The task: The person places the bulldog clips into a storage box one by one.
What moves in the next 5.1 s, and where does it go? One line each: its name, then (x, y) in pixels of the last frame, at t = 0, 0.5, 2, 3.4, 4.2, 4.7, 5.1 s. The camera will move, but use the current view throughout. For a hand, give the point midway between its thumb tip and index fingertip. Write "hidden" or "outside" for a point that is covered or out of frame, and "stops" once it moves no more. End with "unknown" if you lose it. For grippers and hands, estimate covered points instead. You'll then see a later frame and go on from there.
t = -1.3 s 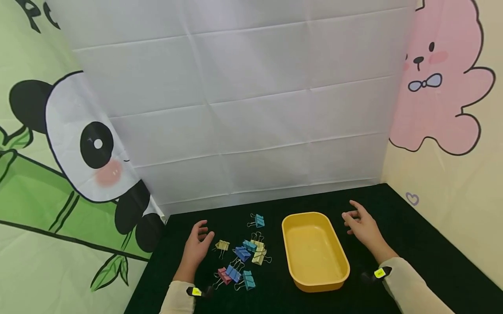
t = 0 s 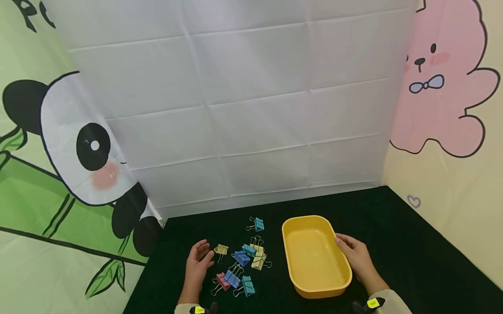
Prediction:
yellow binder clip: (222, 249) (222, 250) (218, 244) (260, 220) (293, 227) (298, 230) (319, 268)
left hand: (203, 244) (209, 246) (203, 245) (244, 220) (277, 226) (283, 228) (286, 230)

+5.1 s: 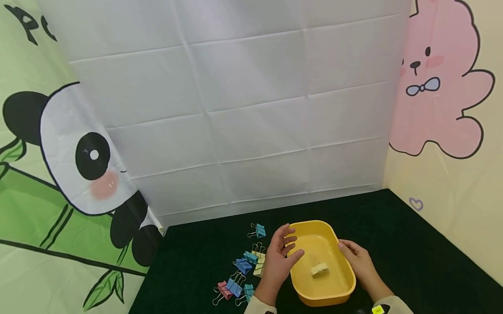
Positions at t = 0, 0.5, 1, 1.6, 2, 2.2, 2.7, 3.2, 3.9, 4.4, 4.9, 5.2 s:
left hand: (289, 235) (282, 232) (258, 227) (217, 236) (203, 249) (201, 255) (205, 262) (211, 266) (214, 273) (214, 273) (211, 270) (210, 265)

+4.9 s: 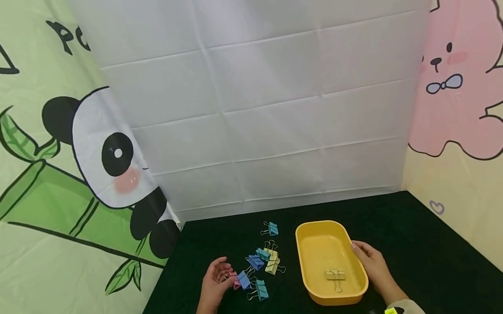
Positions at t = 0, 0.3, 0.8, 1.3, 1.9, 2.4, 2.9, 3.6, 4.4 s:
pink binder clip: (235, 281) (234, 275) (234, 263) (240, 249) (261, 240) (285, 237) (302, 236) (317, 254) (317, 254)
left hand: (223, 265) (223, 260) (222, 250) (228, 238) (249, 229) (274, 227) (291, 225) (294, 223) (244, 232)

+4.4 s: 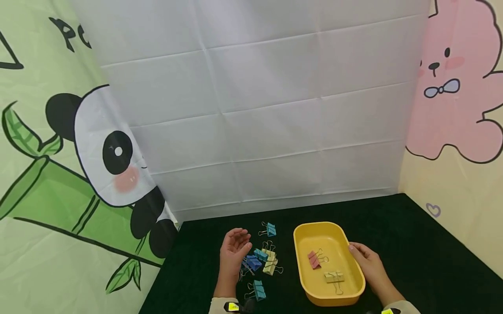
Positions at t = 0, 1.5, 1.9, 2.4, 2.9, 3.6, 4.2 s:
blue binder clip: (246, 267) (246, 267) (245, 264) (242, 262) (237, 260) (232, 254) (245, 244)
left hand: (240, 235) (232, 254) (231, 255) (228, 254) (223, 250) (217, 243) (231, 234)

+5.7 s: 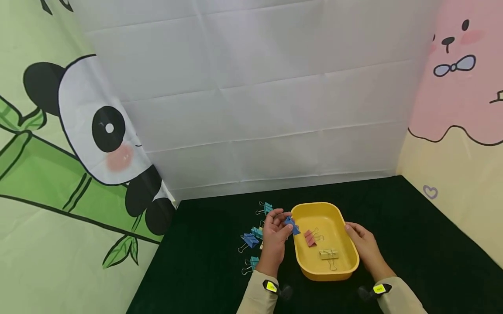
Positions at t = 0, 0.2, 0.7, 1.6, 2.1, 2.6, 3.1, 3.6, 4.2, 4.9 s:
blue binder clip: (292, 226) (292, 226) (294, 226) (301, 232) (303, 261) stops
left hand: (281, 217) (281, 217) (282, 217) (289, 221) (288, 224) (281, 219) (264, 213) (235, 218) (225, 224) (233, 229)

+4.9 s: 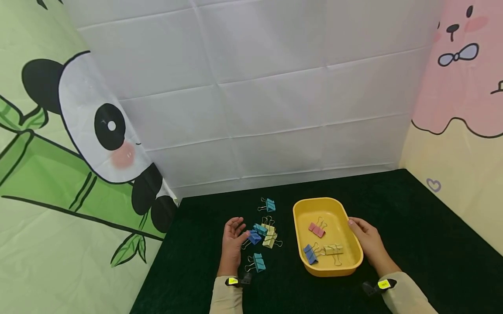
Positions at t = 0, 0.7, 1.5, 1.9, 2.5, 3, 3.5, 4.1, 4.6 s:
blue binder clip: (254, 237) (254, 236) (254, 238) (253, 235) (255, 228) (261, 226) (275, 225) (300, 232) (309, 233)
left hand: (237, 224) (241, 227) (240, 227) (239, 225) (239, 220) (246, 217) (259, 217) (284, 221) (293, 222)

